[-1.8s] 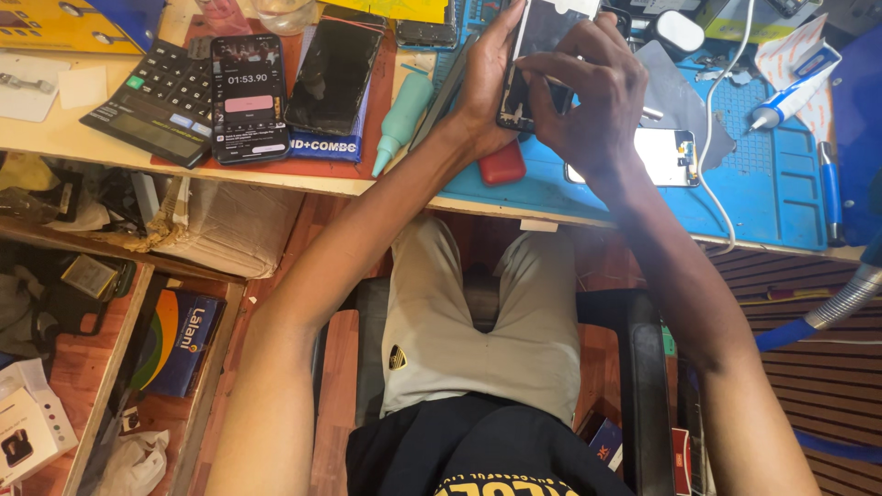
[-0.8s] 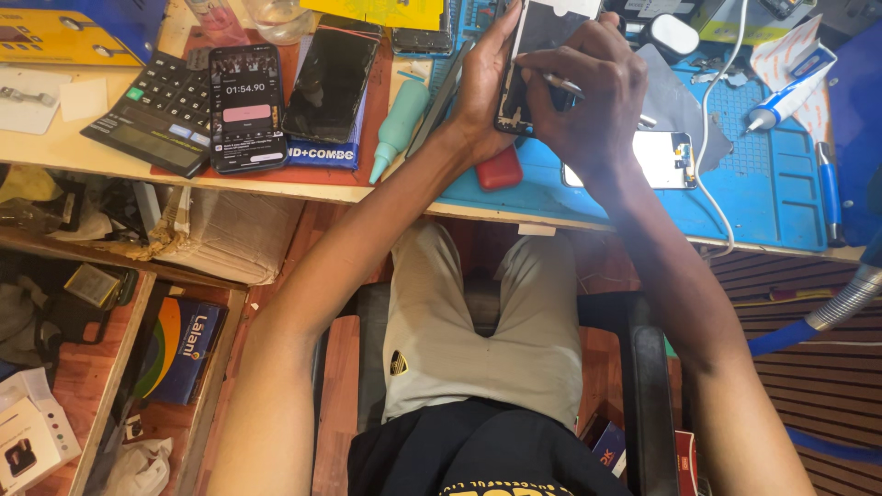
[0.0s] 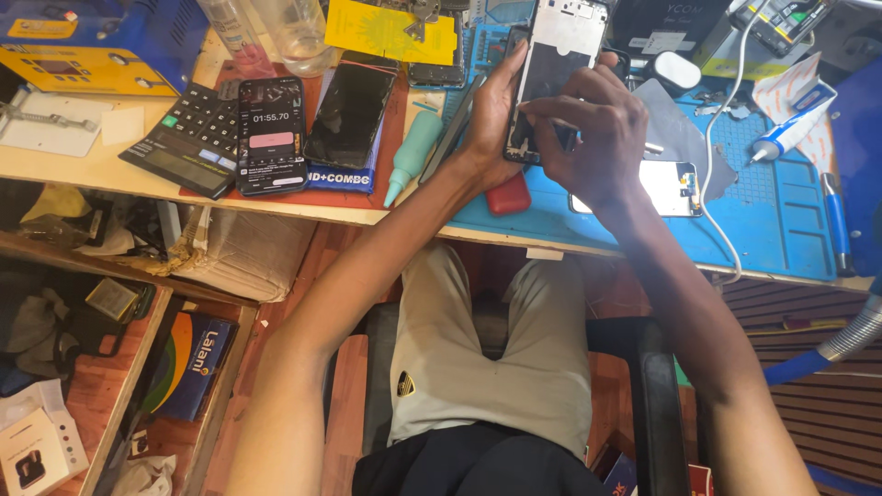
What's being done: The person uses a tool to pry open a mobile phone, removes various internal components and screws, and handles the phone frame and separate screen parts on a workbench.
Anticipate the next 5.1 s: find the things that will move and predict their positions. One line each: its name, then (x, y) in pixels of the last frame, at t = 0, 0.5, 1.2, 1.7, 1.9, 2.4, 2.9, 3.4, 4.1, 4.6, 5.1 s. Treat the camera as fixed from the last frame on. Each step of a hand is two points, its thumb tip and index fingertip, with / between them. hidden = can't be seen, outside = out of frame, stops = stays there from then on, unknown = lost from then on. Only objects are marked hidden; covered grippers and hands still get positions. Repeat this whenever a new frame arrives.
left hand: (518, 46)/(570, 50) (522, 47)/(570, 58) (521, 47)/(568, 51) (515, 47)/(583, 48) (517, 45)/(579, 47) (517, 43)/(588, 46) (519, 45)/(572, 48) (516, 46)/(567, 48) (519, 48)/(580, 52) (516, 41)/(576, 43) (513, 42)/(574, 42)

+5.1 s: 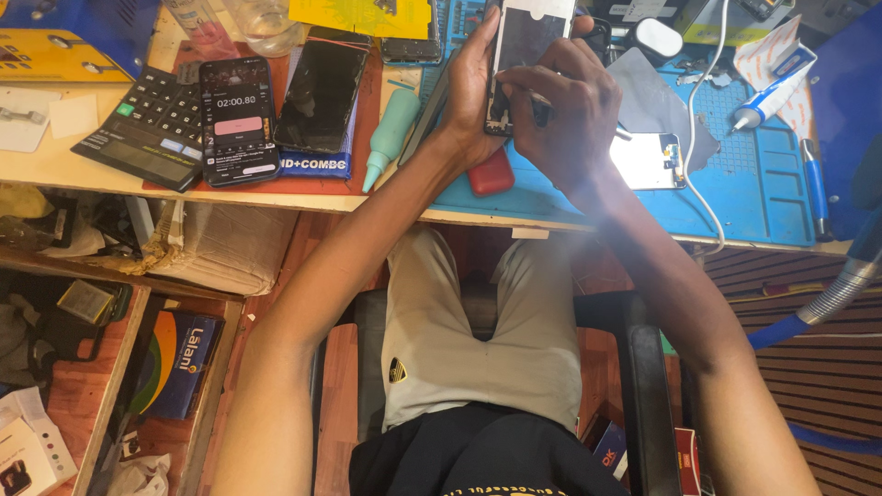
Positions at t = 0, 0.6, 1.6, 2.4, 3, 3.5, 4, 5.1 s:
right hand: (517, 91)/(504, 77) (518, 98)/(502, 91) (519, 102)/(501, 93) (522, 98)/(506, 89) (522, 104)/(501, 96) (525, 105)/(504, 100) (520, 97)/(505, 92) (513, 106)/(501, 98)

